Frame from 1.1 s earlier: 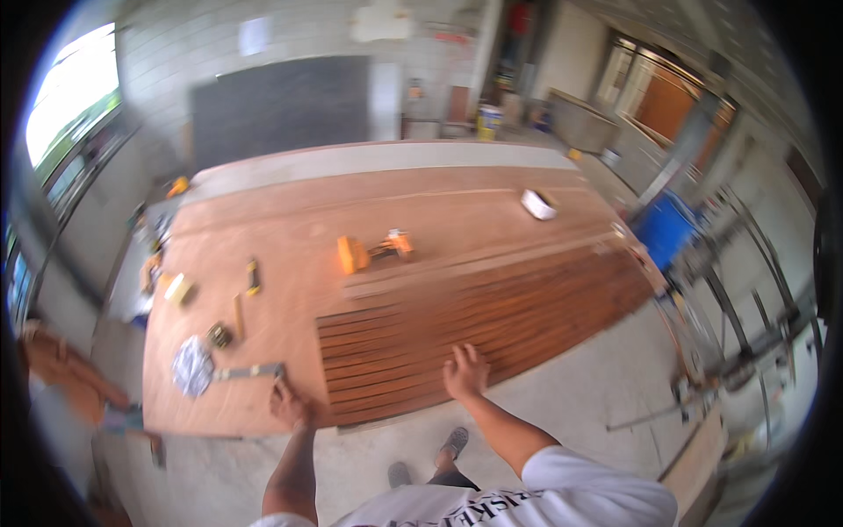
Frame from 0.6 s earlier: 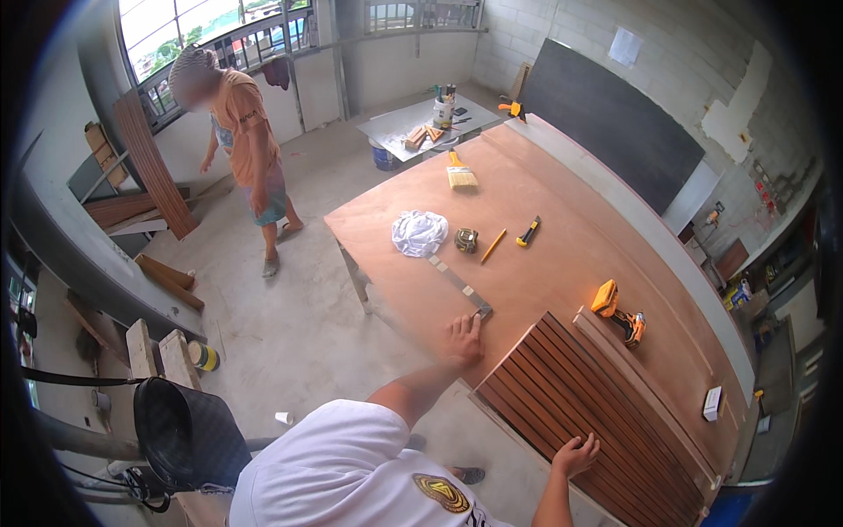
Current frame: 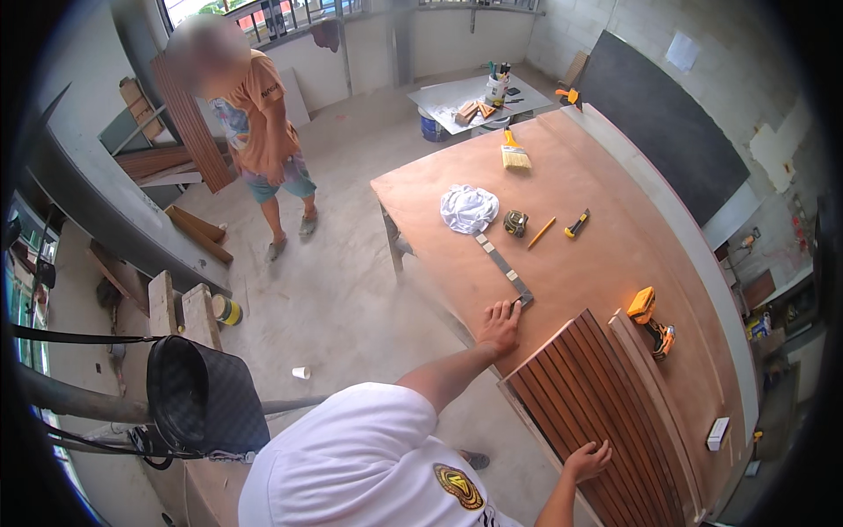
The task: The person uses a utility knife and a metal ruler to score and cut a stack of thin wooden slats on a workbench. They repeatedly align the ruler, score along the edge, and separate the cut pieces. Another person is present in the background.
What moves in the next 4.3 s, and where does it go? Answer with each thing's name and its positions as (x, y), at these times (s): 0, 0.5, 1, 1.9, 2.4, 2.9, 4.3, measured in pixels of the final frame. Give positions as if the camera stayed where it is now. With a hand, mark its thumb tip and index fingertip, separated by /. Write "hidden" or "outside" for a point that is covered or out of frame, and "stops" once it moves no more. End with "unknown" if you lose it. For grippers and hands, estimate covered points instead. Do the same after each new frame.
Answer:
left hand: (515, 327)/(514, 300) (512, 325)/(514, 301) (503, 320)/(505, 296) (499, 315)/(502, 291) (502, 317)/(505, 293) (507, 322)/(508, 300) (510, 315)/(509, 286)

